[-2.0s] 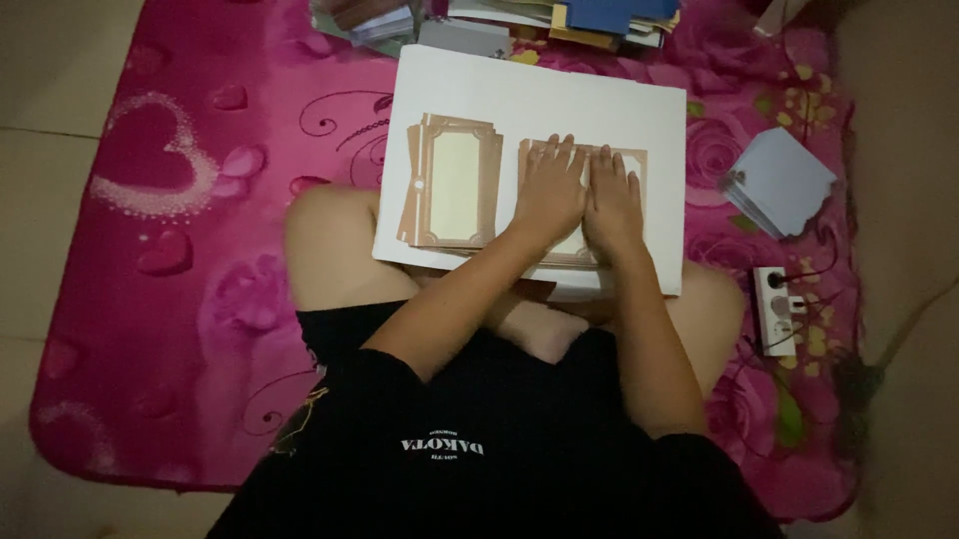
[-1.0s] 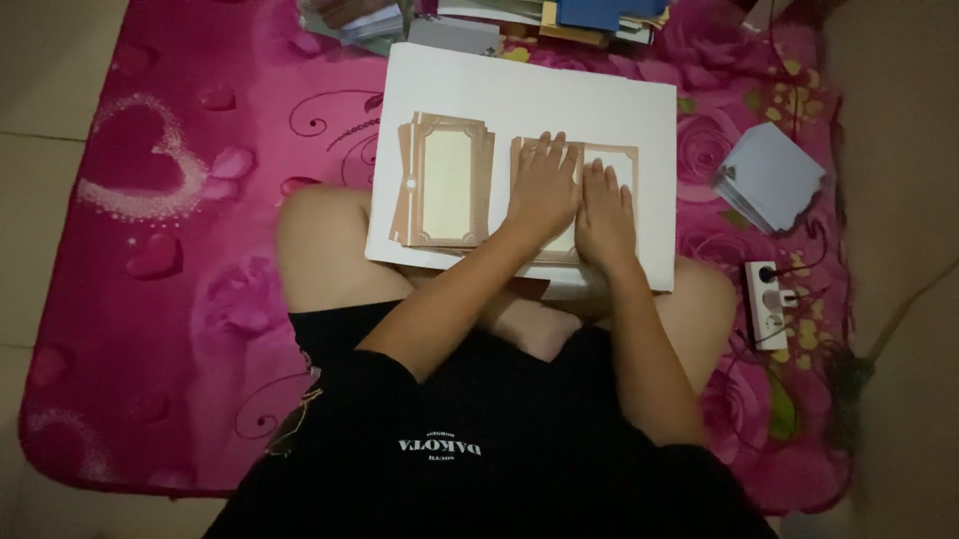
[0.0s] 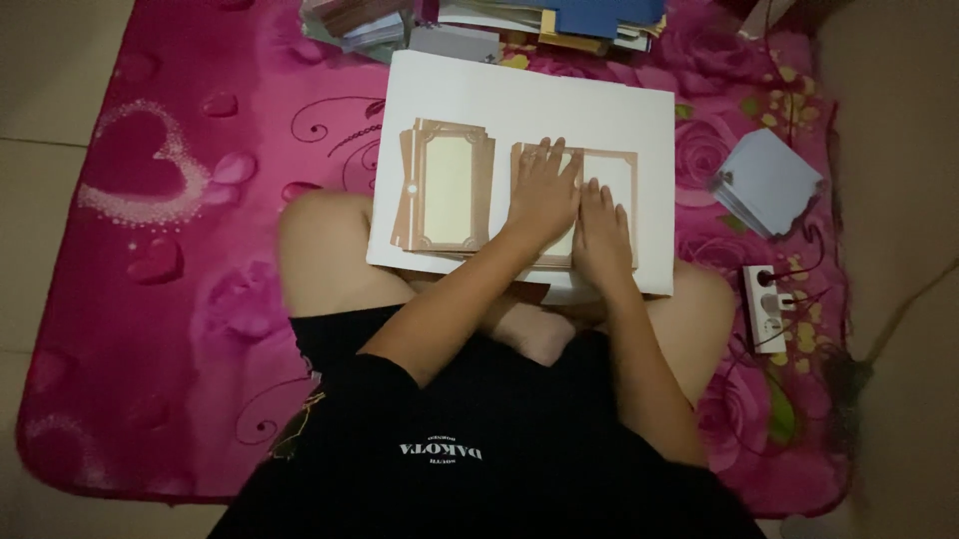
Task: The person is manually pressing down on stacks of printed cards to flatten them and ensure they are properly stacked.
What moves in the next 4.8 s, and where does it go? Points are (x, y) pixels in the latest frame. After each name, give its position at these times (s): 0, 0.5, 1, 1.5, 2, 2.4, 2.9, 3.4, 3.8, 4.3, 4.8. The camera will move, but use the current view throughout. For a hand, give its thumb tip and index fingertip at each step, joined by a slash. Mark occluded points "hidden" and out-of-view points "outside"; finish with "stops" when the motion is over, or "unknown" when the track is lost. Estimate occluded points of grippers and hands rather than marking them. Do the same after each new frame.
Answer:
left hand: (577, 183)/(578, 156) (578, 180)/(579, 155) (581, 176)/(589, 147) (576, 214)/(579, 179) (577, 206)/(579, 171) (579, 196)/(582, 161) (568, 207)/(571, 171) (570, 208)/(572, 173) (570, 212)/(571, 175) (568, 212)/(576, 177) (579, 193)/(579, 159)
right hand: (581, 218)/(584, 186) (584, 211)/(588, 178) (586, 205)/(589, 171) (585, 203)/(585, 170) (583, 209)/(586, 175) (582, 207)/(588, 174) (585, 217)/(580, 183) (588, 216)/(589, 181) (590, 186)/(589, 154) (585, 206)/(588, 172) (582, 207)/(585, 173)

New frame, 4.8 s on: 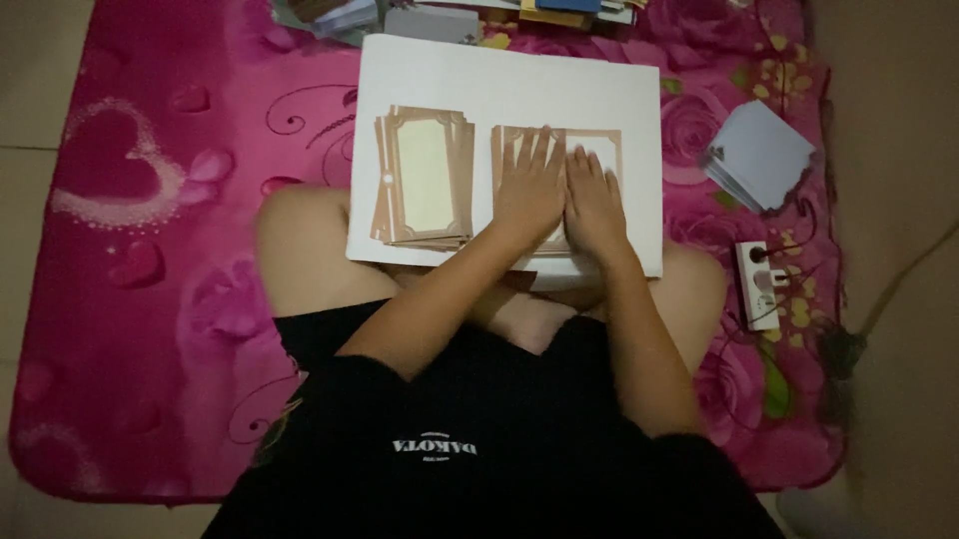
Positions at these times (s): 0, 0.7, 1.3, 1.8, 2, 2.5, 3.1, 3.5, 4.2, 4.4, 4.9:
brown-bordered cream card: (530, 189) (533, 187) (534, 195) (429, 176) stops
brown-bordered cream card: hidden hidden (571, 187) (571, 187) (574, 185) (571, 183) (577, 177) (542, 177) (534, 185) stops
left hand: (563, 176)/(562, 140) (553, 196)/(560, 161) (538, 253)/(573, 219) (478, 233)/(481, 207) (535, 220)/(539, 197) (567, 213)/(576, 178) (574, 172)/(566, 168) (535, 168)/(530, 130) (551, 187)/(557, 152) (547, 193)/(553, 154) (557, 170)/(547, 129)
right hand: (567, 189)/(570, 153) (570, 158)/(567, 122) (593, 150)/(582, 132) (597, 157)/(586, 151) (581, 181)/(591, 157) (608, 211)/(636, 196) (572, 235)/(608, 197) (564, 214)/(572, 171) (573, 216)/(565, 173) (568, 212)/(562, 170) (572, 218)/(567, 177)

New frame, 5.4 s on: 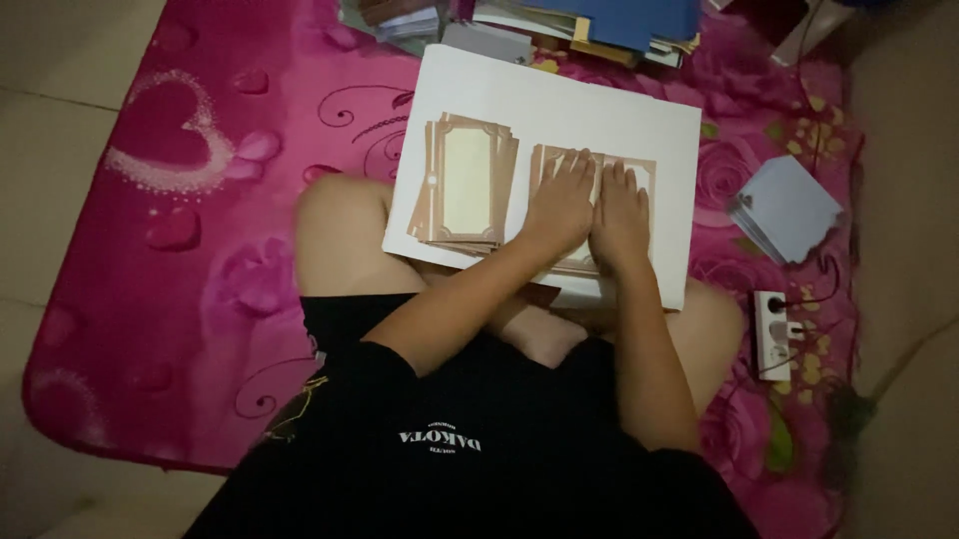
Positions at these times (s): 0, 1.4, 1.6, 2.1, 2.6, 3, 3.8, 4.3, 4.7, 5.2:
right hand: (600, 202)/(607, 169) (600, 231)/(593, 195) (607, 206)/(607, 172) (603, 219)/(606, 185) (600, 241)/(604, 205) (603, 200)/(601, 167) (598, 239)/(605, 207) (597, 224)/(603, 191) (597, 199)/(602, 166) (599, 211)/(601, 178)

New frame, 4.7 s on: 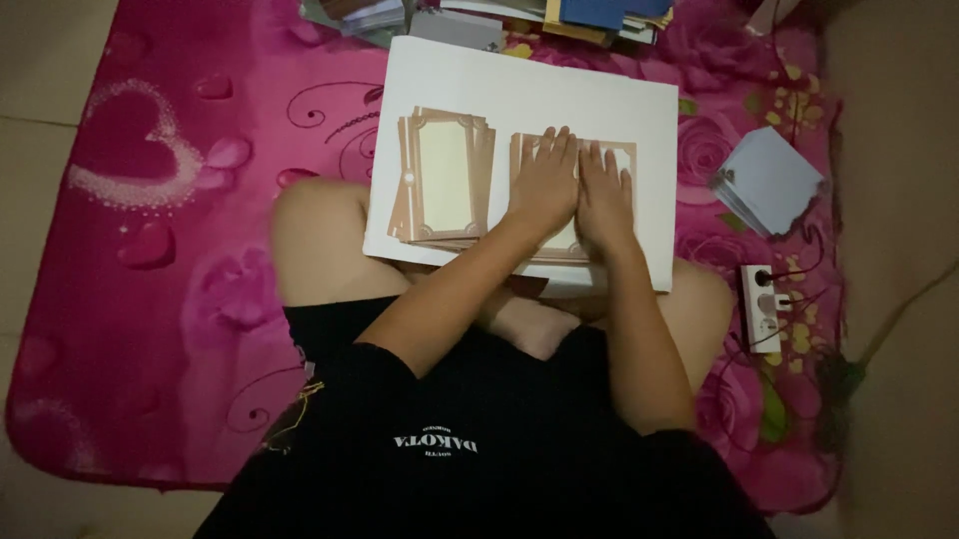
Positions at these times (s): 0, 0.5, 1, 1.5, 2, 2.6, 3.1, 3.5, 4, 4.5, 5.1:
left hand: (570, 177)/(573, 140) (569, 179)/(575, 141) (571, 176)/(574, 141) (576, 177)/(575, 143) (576, 174)/(581, 144) (581, 183)/(582, 151) (571, 196)/(578, 159) (567, 196)/(574, 159) (569, 198)/(574, 161) (570, 195)/(575, 160) (580, 180)/(583, 145)
right hand: (579, 182)/(582, 149) (583, 195)/(582, 160) (582, 210)/(586, 174) (583, 214)/(587, 181) (584, 206)/(587, 173) (585, 202)/(589, 169) (585, 192)/(585, 156) (589, 187)/(583, 152) (586, 212)/(591, 177) (588, 204)/(591, 171) (582, 215)/(586, 180)

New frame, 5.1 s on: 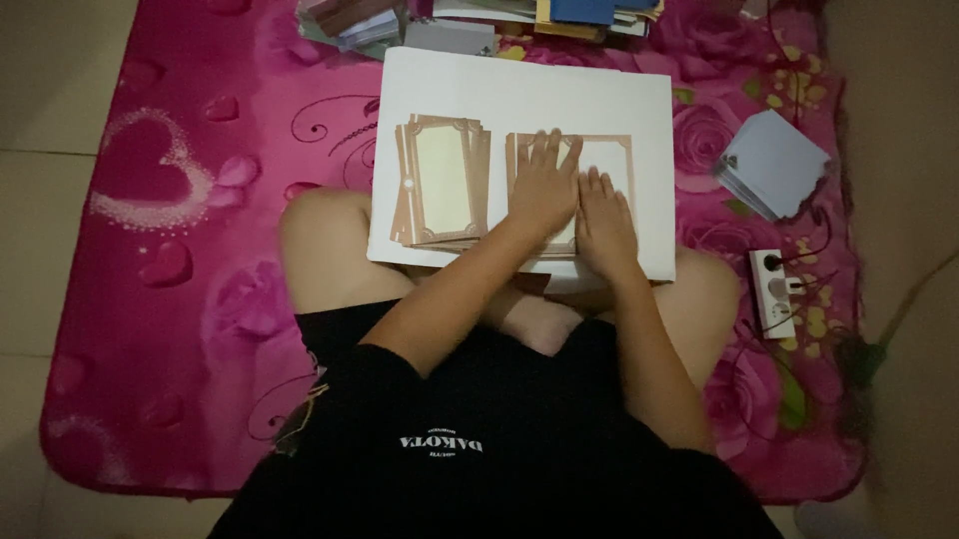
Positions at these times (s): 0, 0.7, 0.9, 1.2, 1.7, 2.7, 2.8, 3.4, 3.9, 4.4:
brown-bordered cream card: (542, 195) (543, 197) (541, 197) (544, 198) (545, 197) (549, 193) (554, 196) (550, 193) (555, 196) (471, 181)
left hand: (575, 174)/(577, 140) (567, 177)/(570, 138) (571, 181)/(571, 139) (571, 174)/(569, 139) (567, 175)/(570, 140) (575, 196)/(578, 160) (574, 197)/(579, 160) (574, 198)/(577, 161) (570, 276)/(595, 217) (493, 234)/(509, 206)
right hand: (579, 209)/(582, 174) (581, 207)/(582, 173) (578, 183)/(582, 148) (580, 207)/(583, 172) (580, 195)/(583, 163) (585, 177)/(586, 144) (590, 183)/(584, 148) (585, 166)/(582, 134) (608, 203)/(608, 169) (609, 203)/(611, 173)

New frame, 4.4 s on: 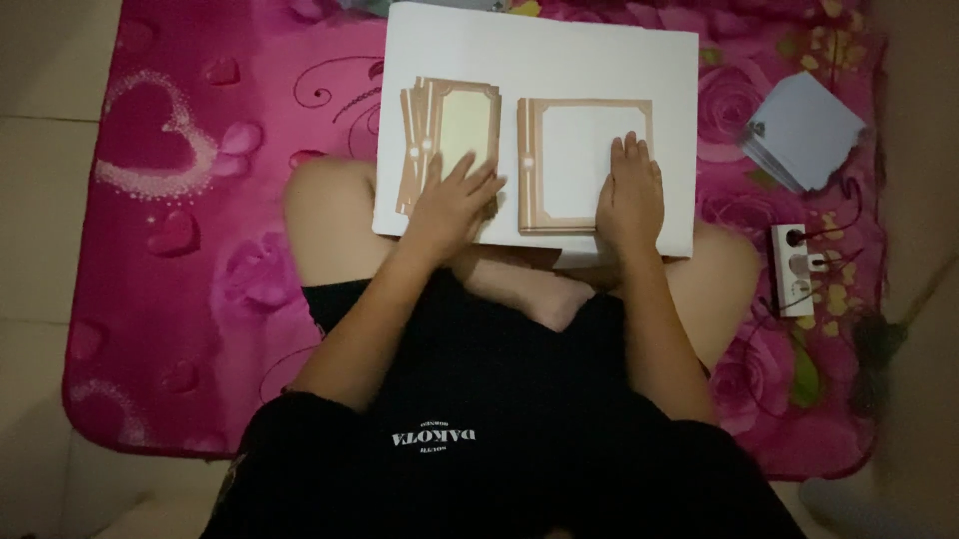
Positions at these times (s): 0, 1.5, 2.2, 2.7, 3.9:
brown-bordered cream card: (462, 150) (442, 118) stops
large white board: (538, 129) (529, 93) (525, 102) (531, 95) (532, 95)
left hand: (490, 206)/(507, 177) (398, 108)/(386, 94) (403, 105)/(387, 102) (512, 244)/(513, 235) (371, 151)/(353, 132)
right hand: (614, 174)/(618, 141) (647, 130)/(680, 120) (631, 131)/(670, 114) (640, 128)/(681, 114) (681, 144)/(695, 138)

